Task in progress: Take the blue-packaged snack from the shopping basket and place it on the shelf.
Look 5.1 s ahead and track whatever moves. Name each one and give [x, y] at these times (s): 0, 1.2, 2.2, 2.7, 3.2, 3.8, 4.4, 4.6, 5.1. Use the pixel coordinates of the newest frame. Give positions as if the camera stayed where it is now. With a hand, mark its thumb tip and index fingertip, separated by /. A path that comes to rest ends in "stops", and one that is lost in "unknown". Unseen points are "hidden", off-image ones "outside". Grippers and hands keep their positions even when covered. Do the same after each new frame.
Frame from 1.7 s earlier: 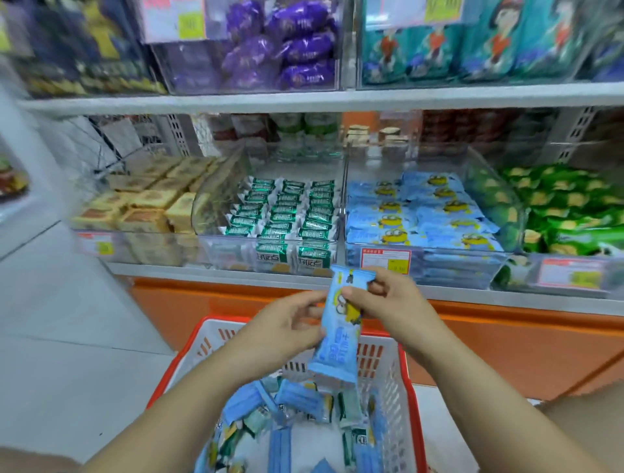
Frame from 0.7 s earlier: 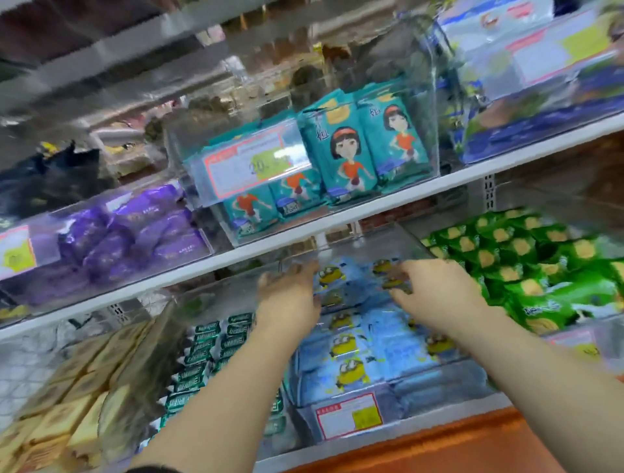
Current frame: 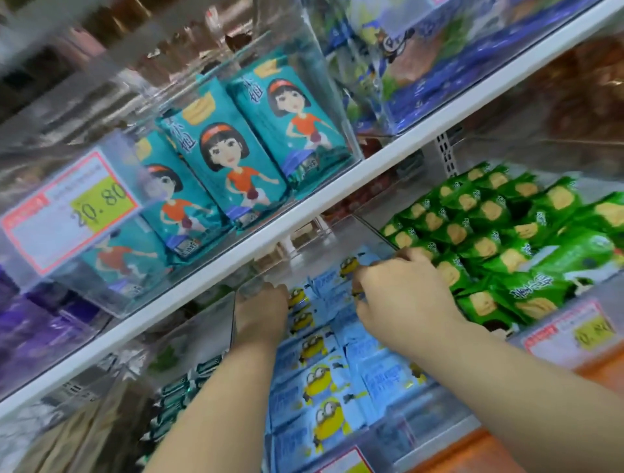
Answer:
blue Minion snack packet: [295, 297] [283, 318] stops
blue Minion snack packet: outside outside outside outside outside outside [401, 363] [413, 351] [400, 353]
left hand: [271, 319]/[280, 299] outside outside outside outside outside [355, 354]/[367, 331] [370, 352]/[382, 329] [349, 359]/[359, 334]
right hand: [361, 289]/[363, 294] outside outside outside outside outside/[316, 416] [425, 312]/[415, 296] [422, 312]/[410, 296] [421, 391]/[396, 360]

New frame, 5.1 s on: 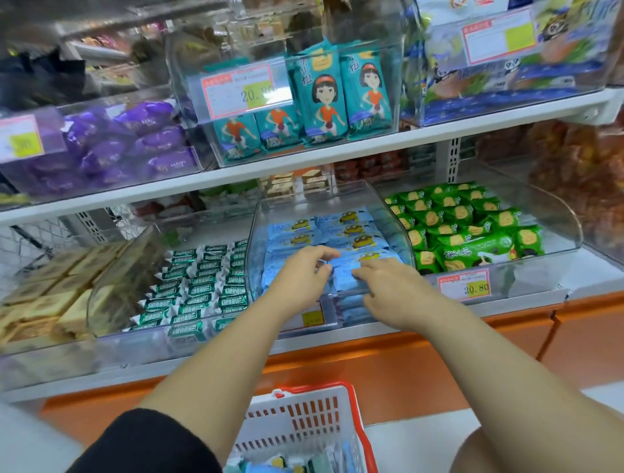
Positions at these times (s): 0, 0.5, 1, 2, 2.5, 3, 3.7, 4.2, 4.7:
blue Minion snack packet: outside outside outside outside [236, 348] [305, 255] [301, 287] stops
left hand: [328, 264]/[340, 254] [223, 433]/[235, 415] outside [223, 455]/[229, 433] [232, 323]/[210, 313] [295, 279]/[284, 257] [282, 297]/[281, 289] [288, 295]/[280, 290] [233, 421]/[239, 414]
right hand: [366, 294]/[356, 278] [276, 443]/[264, 432] outside outside [225, 342]/[222, 300] [301, 254]/[309, 256] [358, 290]/[339, 274] [347, 299]/[337, 270] [278, 411]/[273, 402]

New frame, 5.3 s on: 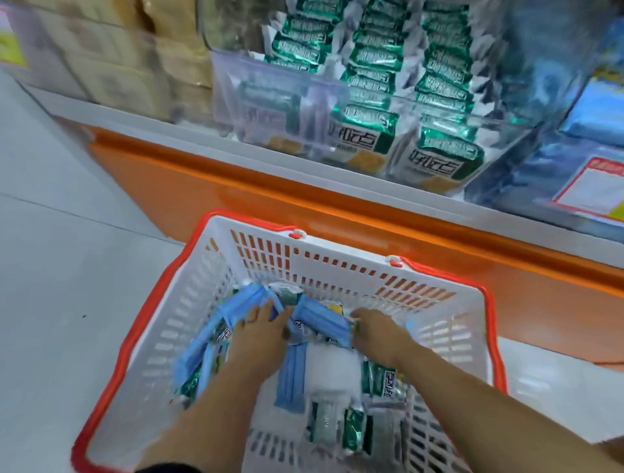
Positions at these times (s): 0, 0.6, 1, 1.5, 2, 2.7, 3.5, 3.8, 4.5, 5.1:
blue Minion snack packet: [323, 320] [315, 320] [320, 278] [390, 296] outside [622, 83] stops
blue Minion snack packet: [282, 310] [282, 310] [282, 310] [282, 310] [282, 310] [282, 310] [282, 310] [282, 310] [281, 321] [338, 277]
left hand: [285, 337]/[289, 310] [285, 336]/[293, 324] [312, 268]/[326, 273] [435, 254]/[459, 247] outside outside [398, 254]/[417, 233] [277, 303]/[287, 296] [298, 328]/[290, 337] [323, 285]/[320, 294]
right hand: [355, 339]/[352, 322] [326, 330]/[331, 328] [334, 325]/[333, 312] [484, 301]/[430, 207] outside outside/[620, 131] [509, 260]/[487, 247] [372, 326]/[366, 322] [337, 352]/[335, 342] [364, 293]/[350, 257]

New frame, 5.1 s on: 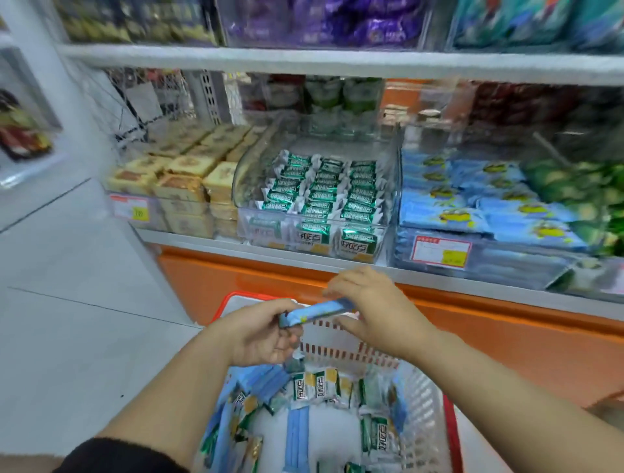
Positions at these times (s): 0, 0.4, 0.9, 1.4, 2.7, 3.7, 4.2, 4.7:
blue Minion snack packet: [317, 312] [421, 199] [470, 161] [463, 168] [455, 189] stops
blue Minion snack packet: [270, 383] [270, 383] [270, 383] [270, 383] [270, 383] [281, 362] [321, 319] [498, 180]
left hand: [305, 315]/[304, 322] [357, 203]/[364, 227] [425, 177]/[431, 168] [415, 169]/[420, 151] [284, 305]/[294, 301] [271, 355]/[263, 365] [315, 299]/[316, 309] [468, 237]/[474, 191]
right hand: [332, 319]/[321, 296] [415, 223]/[425, 221] [470, 186]/[500, 118] [464, 181]/[462, 160] [340, 334]/[332, 333] [319, 350]/[313, 349] [324, 343]/[314, 288] [453, 189]/[471, 177]

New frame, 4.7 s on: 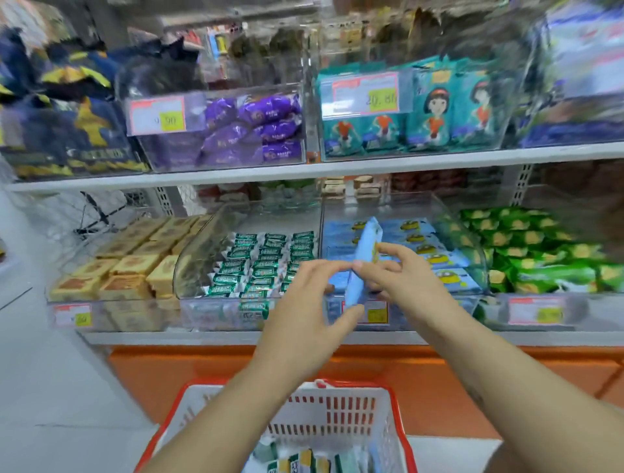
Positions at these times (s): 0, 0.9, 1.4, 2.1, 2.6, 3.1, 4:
blue Minion snack packet: [363, 263] [411, 239] [410, 248] [436, 233] stops
blue Minion snack packet: [221, 461] [221, 461] [221, 461] [221, 461] [221, 461] [215, 470] [213, 421]
left hand: [360, 307]/[357, 270] [400, 228]/[403, 220] [399, 244]/[403, 232] [235, 384]/[246, 374] [168, 367]/[179, 358] [130, 354]/[139, 341] [201, 424]/[203, 386]
right hand: [349, 267]/[370, 250] [456, 238]/[464, 223] [451, 242]/[455, 232] [323, 363]/[318, 353] [255, 453]/[254, 451] outside/[215, 463] [237, 430]/[220, 418]

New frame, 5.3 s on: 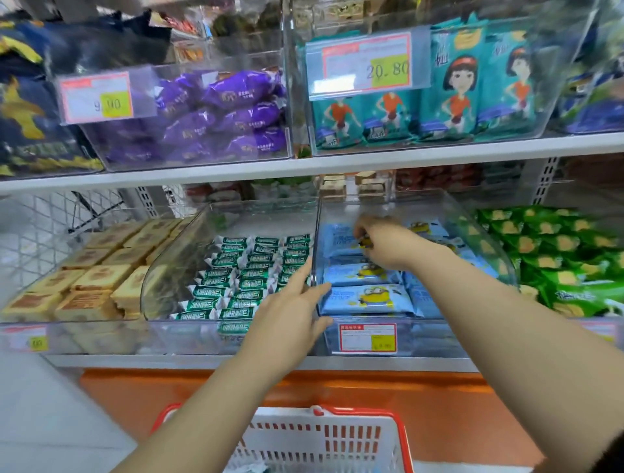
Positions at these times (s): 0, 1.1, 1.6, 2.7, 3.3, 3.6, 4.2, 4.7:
blue Minion snack packet: [349, 239] [353, 255] [353, 255] [353, 255] [353, 255] [353, 255] [353, 255] hidden
blue Minion snack packet: hidden hidden hidden outside outside [303, 471] [306, 371] [383, 252]
left hand: [333, 320]/[330, 280] [388, 264]/[386, 261] [391, 258]/[384, 242] outside outside outside [288, 373]/[303, 360] [377, 276]/[370, 232]
right hand: [367, 249]/[358, 239] [408, 267]/[404, 247] [404, 255]/[402, 239] outside outside outside [323, 351]/[324, 298] [410, 235]/[414, 230]

